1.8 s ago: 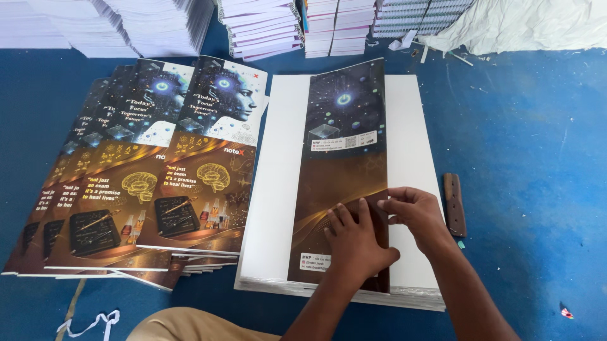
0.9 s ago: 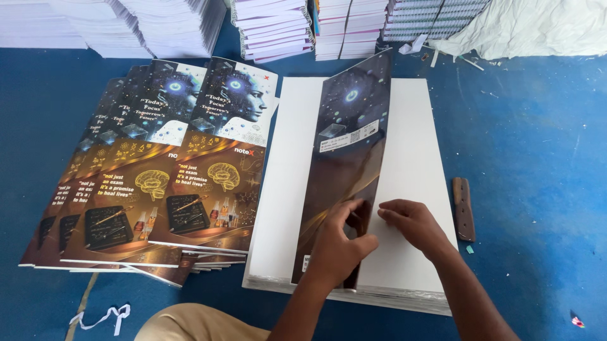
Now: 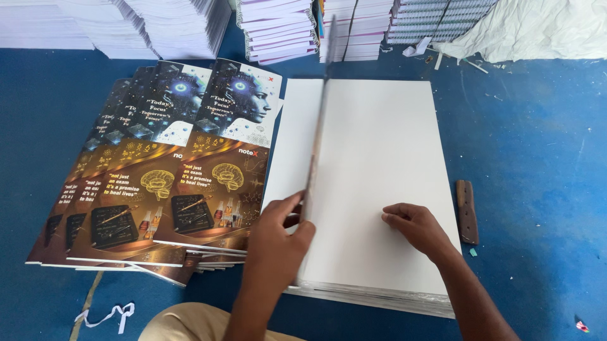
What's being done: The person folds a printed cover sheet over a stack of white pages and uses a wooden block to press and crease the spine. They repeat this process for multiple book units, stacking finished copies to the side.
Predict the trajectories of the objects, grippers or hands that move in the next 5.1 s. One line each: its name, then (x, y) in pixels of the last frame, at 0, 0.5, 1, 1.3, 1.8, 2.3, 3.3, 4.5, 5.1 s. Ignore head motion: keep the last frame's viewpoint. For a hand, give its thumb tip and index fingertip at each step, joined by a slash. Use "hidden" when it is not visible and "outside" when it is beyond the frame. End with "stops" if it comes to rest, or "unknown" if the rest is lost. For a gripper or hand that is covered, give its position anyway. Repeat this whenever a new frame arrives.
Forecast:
folded booklet with blue and brown printed cover: (315, 163) (286, 164) (280, 162) (261, 155) (207, 154) (187, 152) (159, 157) stops
left hand: (307, 223)/(302, 192) (249, 221)/(241, 185) (236, 217)/(234, 179) (218, 205)/(213, 169) (164, 197)/(158, 168) (135, 197)/(131, 169) (145, 203)/(106, 190) (228, 190)/(198, 167) (291, 216)/(284, 195)

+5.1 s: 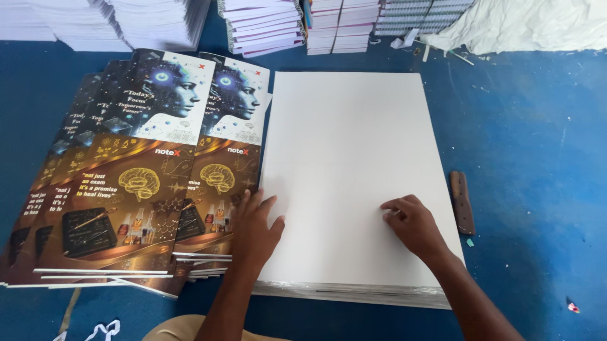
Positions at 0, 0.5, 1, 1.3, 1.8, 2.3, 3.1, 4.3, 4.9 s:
left hand: (282, 219)/(273, 197) (283, 222)/(275, 201) (284, 220)/(275, 200) (283, 221)/(275, 199) (283, 220)/(275, 200) (283, 220)/(274, 199) (272, 207)/(255, 189) (267, 210)/(270, 211) (267, 241)/(268, 245)
right hand: (387, 215)/(384, 210) (403, 212)/(401, 207) (424, 205)/(436, 192) (422, 206)/(445, 194) (420, 205)/(452, 197) (439, 197)/(457, 190) (452, 187)/(451, 185) (446, 196)/(442, 193) (446, 196)/(442, 194)

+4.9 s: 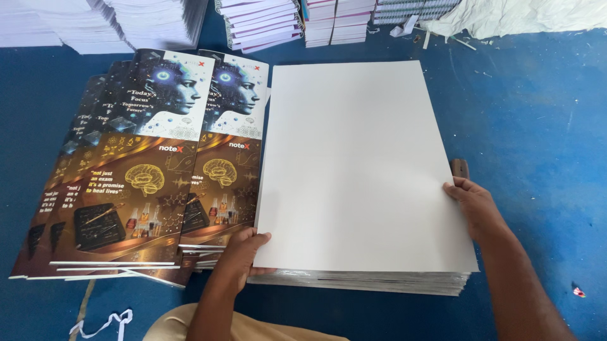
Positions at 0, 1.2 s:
left hand: (268, 232)/(270, 236) (305, 249)/(307, 246)

